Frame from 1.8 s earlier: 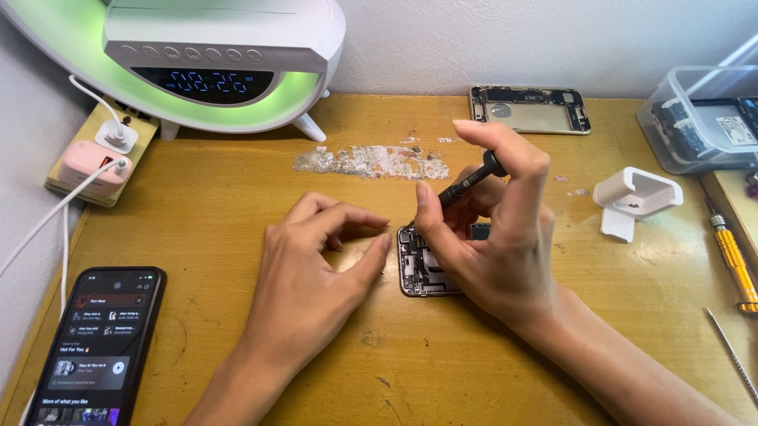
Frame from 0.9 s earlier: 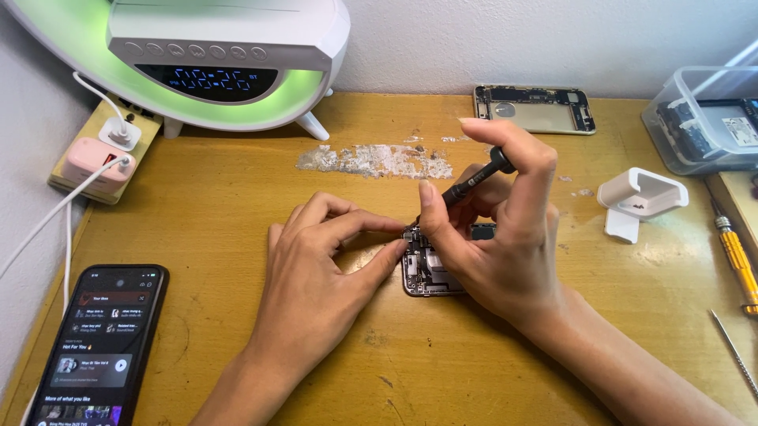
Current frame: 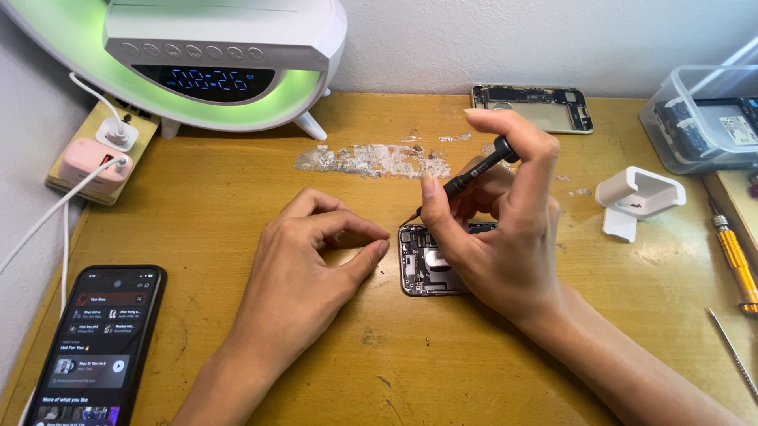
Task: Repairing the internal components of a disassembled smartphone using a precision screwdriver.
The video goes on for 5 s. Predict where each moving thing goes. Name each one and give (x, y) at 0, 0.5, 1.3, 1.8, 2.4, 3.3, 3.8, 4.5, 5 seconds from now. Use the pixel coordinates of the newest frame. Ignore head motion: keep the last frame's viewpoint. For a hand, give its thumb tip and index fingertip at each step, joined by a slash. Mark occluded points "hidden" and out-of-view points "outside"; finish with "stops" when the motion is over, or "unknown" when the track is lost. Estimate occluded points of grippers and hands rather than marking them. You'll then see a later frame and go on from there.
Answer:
black precision screwdriver: (459, 183) (461, 182) (470, 183) (468, 192) (454, 202) (475, 186) (480, 182) (480, 181) (467, 199)
left hand: (385, 244)/(386, 235) (385, 244)/(386, 234) (385, 245)/(385, 234) (423, 275)/(395, 222) (425, 276)/(407, 226) (421, 276)/(407, 225) stops
right hand: (428, 181)/(479, 122) (432, 178)/(479, 121) (448, 175)/(474, 133) (426, 180)/(472, 149) (437, 197)/(449, 171) (448, 182)/(482, 131) (456, 178)/(486, 129) (461, 173)/(492, 125) (441, 191)/(471, 161)

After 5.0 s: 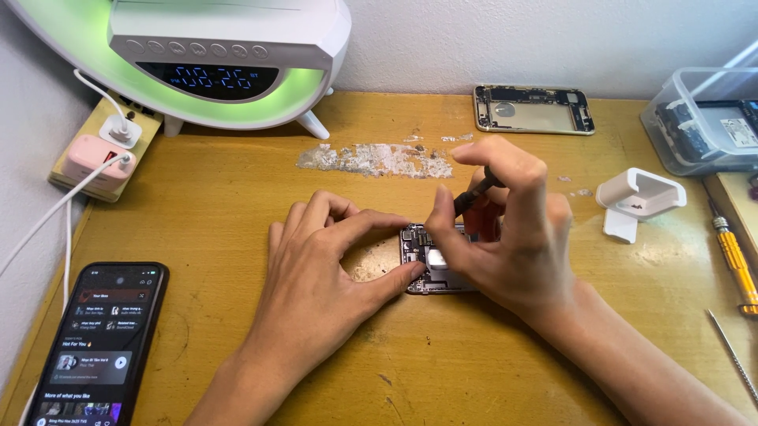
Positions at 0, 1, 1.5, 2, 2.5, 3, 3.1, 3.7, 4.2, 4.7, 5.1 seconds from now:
black precision screwdriver: (469, 198) (483, 185) (463, 186) (468, 174) (466, 174) (555, 173) (566, 198) (551, 193) (537, 199) stops
left hand: (420, 269)/(407, 225) (420, 269)/(408, 224) (405, 237)/(405, 223) (395, 216)/(387, 217) (397, 216)/(389, 216) (399, 214)/(388, 218) (415, 238)/(396, 216) (436, 264)/(421, 222) stops
right hand: (443, 189)/(474, 160) (464, 178)/(492, 131) (438, 189)/(479, 128) (445, 173)/(489, 117) (445, 172)/(488, 118) (531, 154)/(599, 119) (543, 181)/(605, 149) (530, 181)/(574, 148) (506, 201)/(555, 157) (513, 197)/(557, 155) (527, 207)/(558, 154)

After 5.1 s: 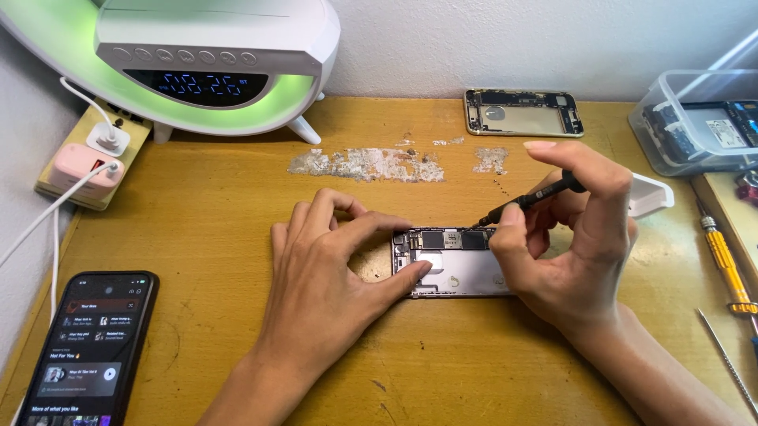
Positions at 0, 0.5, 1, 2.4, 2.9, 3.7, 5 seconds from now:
black precision screwdriver: (526, 201) (525, 200) (527, 198) (524, 192) (570, 186) (548, 198) (537, 207)
right hand: (514, 210)/(543, 158) (497, 191)/(545, 154) (504, 199)/(546, 149) (503, 188)/(551, 157) (557, 164)/(582, 147) (525, 172)/(561, 142) (510, 179)/(550, 167)

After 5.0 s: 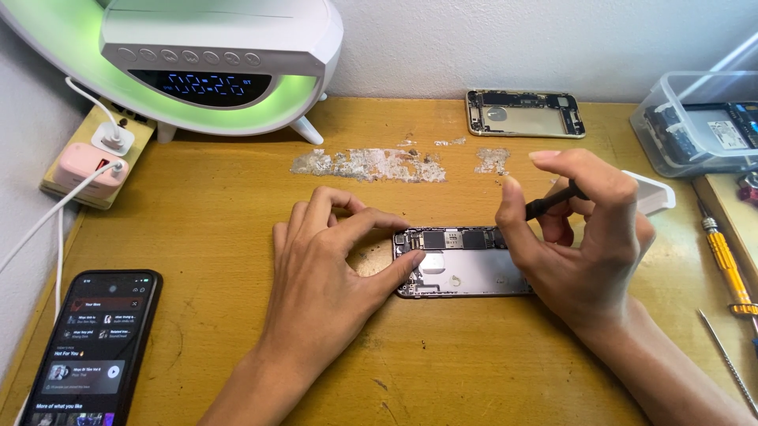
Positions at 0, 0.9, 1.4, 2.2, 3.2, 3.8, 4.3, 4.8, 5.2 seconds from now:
black precision screwdriver: (539, 206) (539, 206) (553, 194) (483, 207) (572, 179) (577, 184) (587, 178) (580, 187) (571, 188)
left hand: (423, 256)/(409, 228) (421, 258)/(409, 229) (421, 258)/(407, 227) (430, 258)/(411, 203) (431, 256)/(414, 211) (430, 267)/(422, 226) (425, 258)/(417, 214) (417, 256)/(406, 228) (419, 254)/(404, 227)
right hand: (511, 177)/(552, 165) (518, 196)/(551, 162) (531, 175)/(570, 146) (460, 218)/(514, 208) (552, 154)/(603, 141) (561, 159)/(596, 150) (570, 155)/(612, 140) (566, 163)/(596, 150) (558, 163)/(583, 150)

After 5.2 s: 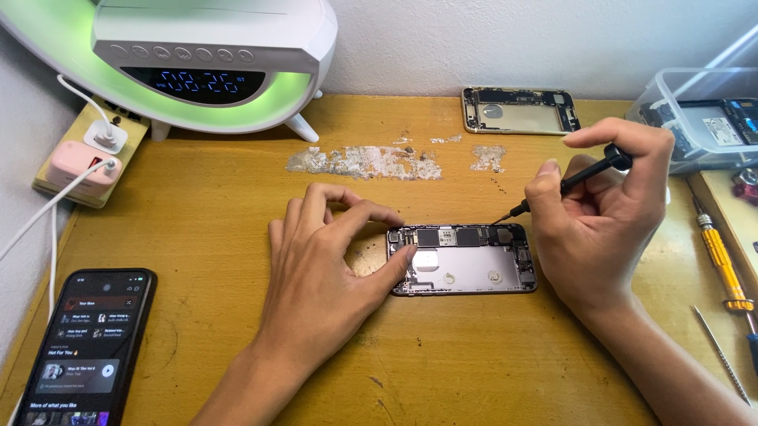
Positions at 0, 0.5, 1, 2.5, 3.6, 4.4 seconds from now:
black precision screwdriver: (565, 186) (553, 191) (535, 199) (543, 190) (486, 202) (578, 185)
left hand: (413, 252)/(399, 226) (413, 251)/(401, 225) (411, 248)/(406, 223) (412, 250)/(406, 223) (442, 271)/(413, 200) (442, 267)/(419, 206)
right hand: (552, 161)/(577, 148) (517, 159)/(566, 141) (498, 174)/(544, 162) (497, 179)/(551, 150) (472, 209)/(520, 192) (565, 158)/(612, 152)

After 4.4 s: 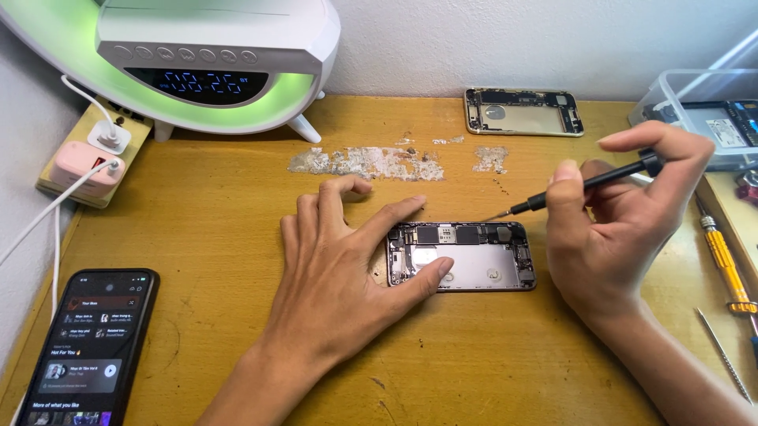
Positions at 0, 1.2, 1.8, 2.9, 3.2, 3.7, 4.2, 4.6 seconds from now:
black precision screwdriver: (582, 186) (572, 202) (555, 211) (548, 211) (552, 210) (580, 202) (587, 191) (597, 175)
left hand: (445, 268)/(422, 207) (427, 269)/(426, 229) (426, 268)/(426, 227) (426, 266)/(424, 224) (426, 265)/(427, 223) (425, 265)/(426, 224) (427, 265)/(422, 223) (479, 252)/(472, 241)
right hand: (568, 160)/(617, 153) (561, 177)/(589, 167) (544, 207)/(556, 173) (526, 204)/(543, 176) (546, 212)/(550, 175) (569, 194)/(596, 162) (572, 173)/(607, 156) (588, 162)/(626, 138)

